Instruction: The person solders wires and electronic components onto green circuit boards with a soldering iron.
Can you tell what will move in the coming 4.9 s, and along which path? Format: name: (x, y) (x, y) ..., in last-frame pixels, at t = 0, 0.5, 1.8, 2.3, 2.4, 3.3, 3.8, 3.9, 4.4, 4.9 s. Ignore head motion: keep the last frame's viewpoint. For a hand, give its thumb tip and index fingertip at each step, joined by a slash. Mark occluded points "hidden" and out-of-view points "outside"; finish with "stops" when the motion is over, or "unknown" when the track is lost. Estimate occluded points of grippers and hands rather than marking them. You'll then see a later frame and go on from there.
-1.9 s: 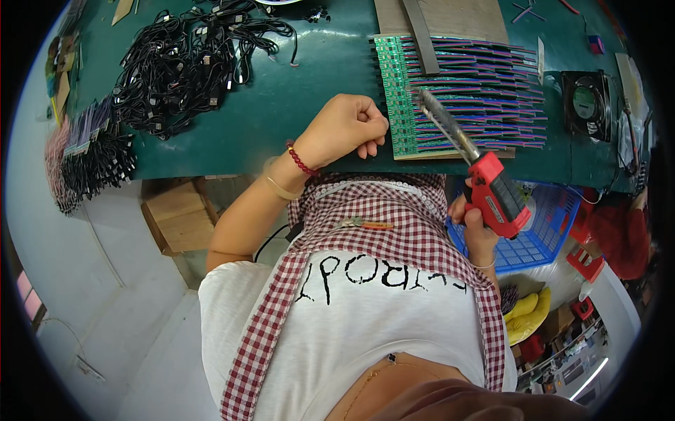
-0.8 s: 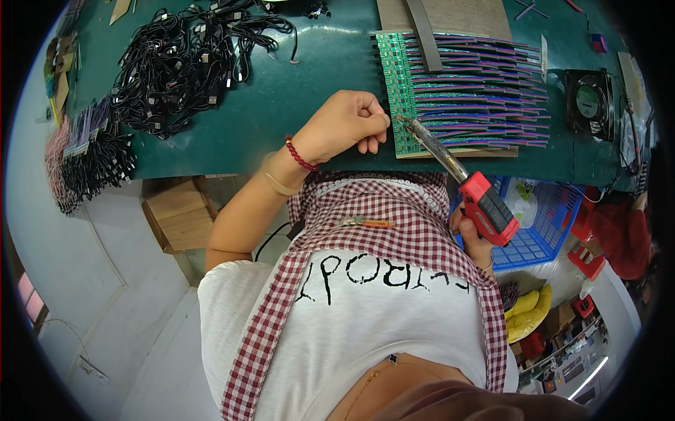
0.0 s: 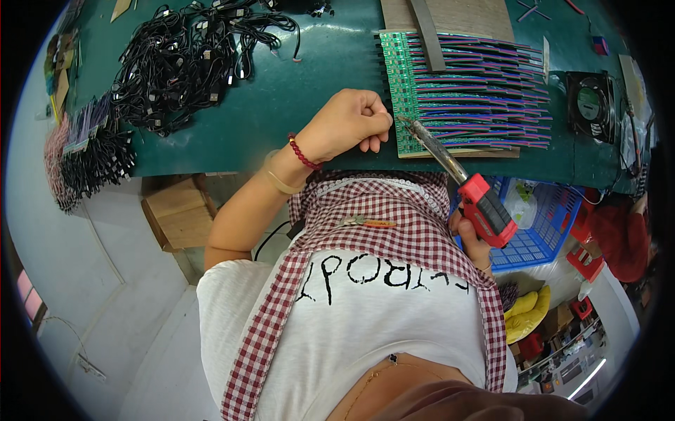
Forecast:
red soldering gun: (477, 200) (483, 204) (516, 192) (530, 172) (521, 153) (478, 141) (504, 161) (495, 181) (480, 203) (480, 203)
small black connector: hidden hidden hidden (354, 39) (404, 98) (427, 166) (393, 137) (391, 129) stops
right hand: (455, 222)/(455, 214) (457, 226)/(455, 223) (496, 215)/(492, 184) (503, 201)/(497, 162) (481, 181)/(486, 147) (437, 164)/(439, 158) (468, 187)/(477, 151) (474, 208)/(471, 186) (459, 226)/(459, 216) (459, 224)/(458, 220)

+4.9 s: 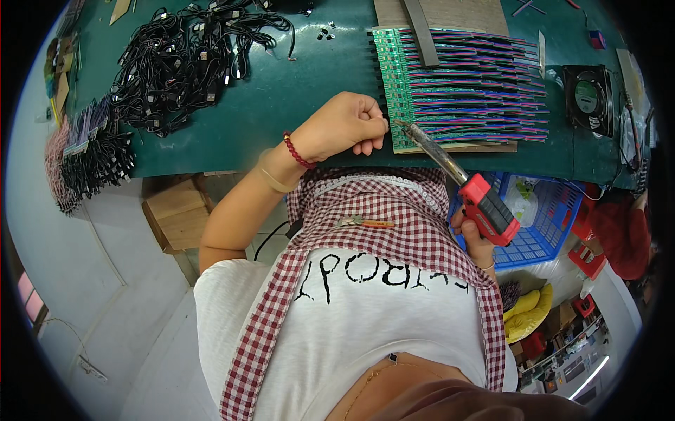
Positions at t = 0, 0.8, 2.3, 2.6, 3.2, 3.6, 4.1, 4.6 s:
red soldering gun: (479, 200) (478, 199) hidden (631, 312) (614, 200) (601, 223) (608, 231) hidden

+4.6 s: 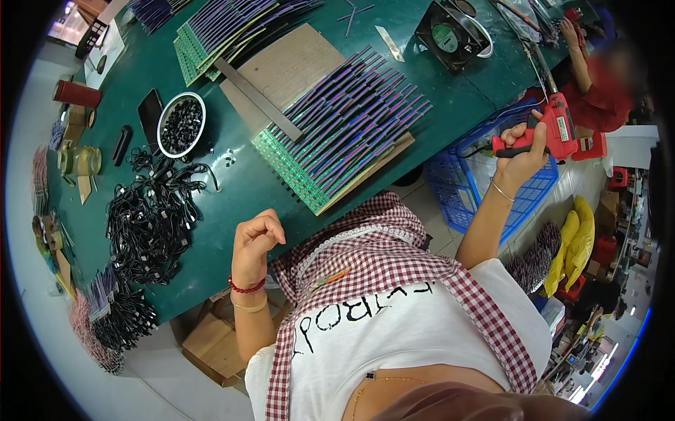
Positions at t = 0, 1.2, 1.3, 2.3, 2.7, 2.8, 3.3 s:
red soldering gun: hidden (552, 116) (551, 115) (553, 112) (557, 120) (551, 117) (357, 164)
small black connector: hidden hidden hidden hidden (230, 144) (246, 149) (341, 211)
left hand: (277, 241)/(281, 242) (287, 233)/(297, 237) (291, 231)/(301, 235) (233, 151)/(233, 144) (225, 147)/(226, 143) (241, 156)/(245, 154) (339, 214)/(332, 209)

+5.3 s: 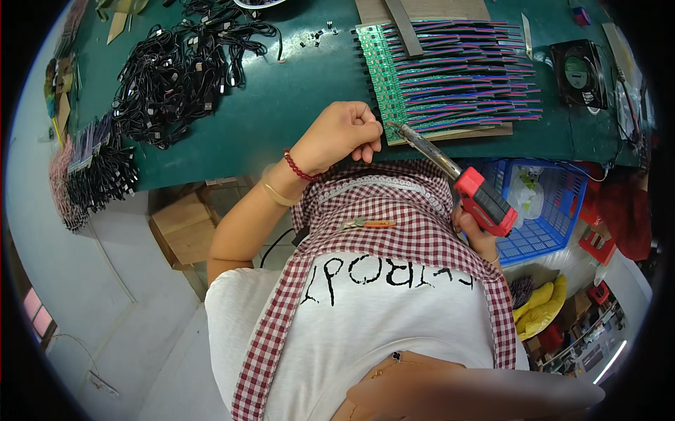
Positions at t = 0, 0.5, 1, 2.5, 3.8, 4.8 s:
red soldering gun: (475, 192) (477, 195) (476, 200) (494, 193) (477, 136) (496, 170)
small black connector: hidden hidden hidden hidden (426, 172) (382, 139)
left hand: (379, 131)/(374, 134) (379, 131)/(376, 135) (379, 131)/(377, 135) (379, 133)/(374, 137) (416, 168)/(412, 161) (380, 141)/(375, 148)
right hand: (455, 216)/(458, 211) (455, 218)/(457, 211) (453, 223)/(456, 216) (473, 215)/(471, 183) (426, 176)/(440, 139) (467, 199)/(468, 163)

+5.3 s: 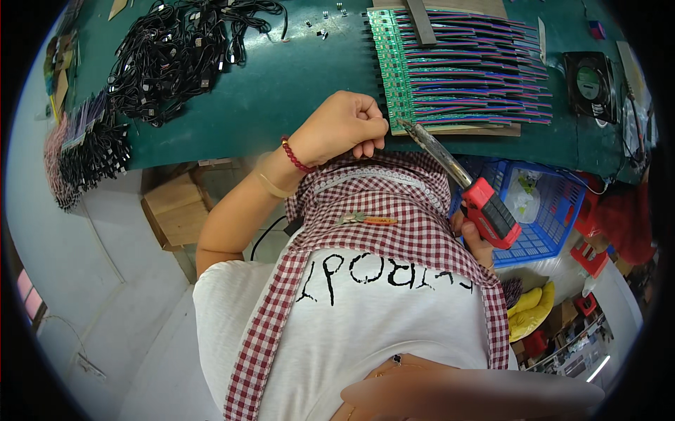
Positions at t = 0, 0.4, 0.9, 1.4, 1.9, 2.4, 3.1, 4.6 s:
red soldering gun: (482, 203) (478, 203) (481, 203) (486, 209) (511, 198) (549, 166) (547, 76) (472, 56)
black USB cable: (286, 23) (286, 23) (286, 23) (286, 23) (286, 23) (283, 17) (323, 20) (400, 112)
left hand: (388, 125)/(378, 132) (388, 126)/(379, 132) (388, 125)/(379, 131) (389, 127)/(379, 133) (389, 126)/(380, 132) (253, 19)/(258, 9) (329, 36)/(321, 53) (392, 115)/(387, 125)
right hand: (455, 224)/(455, 216) (452, 223)/(454, 218) (453, 223)/(455, 217) (460, 230)/(460, 222) (488, 223)/(483, 188) (532, 187)/(518, 153) (494, 111)/(507, 69) (417, 106)/(423, 84)

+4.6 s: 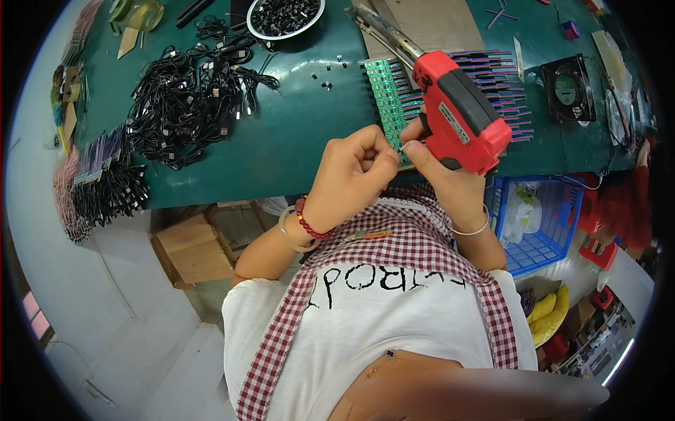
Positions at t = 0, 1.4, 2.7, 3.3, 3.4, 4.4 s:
red soldering gun: (451, 97) (472, 96) (481, 136) (481, 138) stops
black USB cable: (397, 152) (412, 148) (386, 68) stops
left hand: (391, 155)/(387, 164) (400, 150)/(399, 144) (381, 61)/(374, 60) stops
right hand: (410, 146)/(413, 126) (423, 136)/(434, 114) (460, 165)/(469, 158) (465, 166)/(468, 169) (465, 166)/(468, 169) (463, 169)/(468, 157)

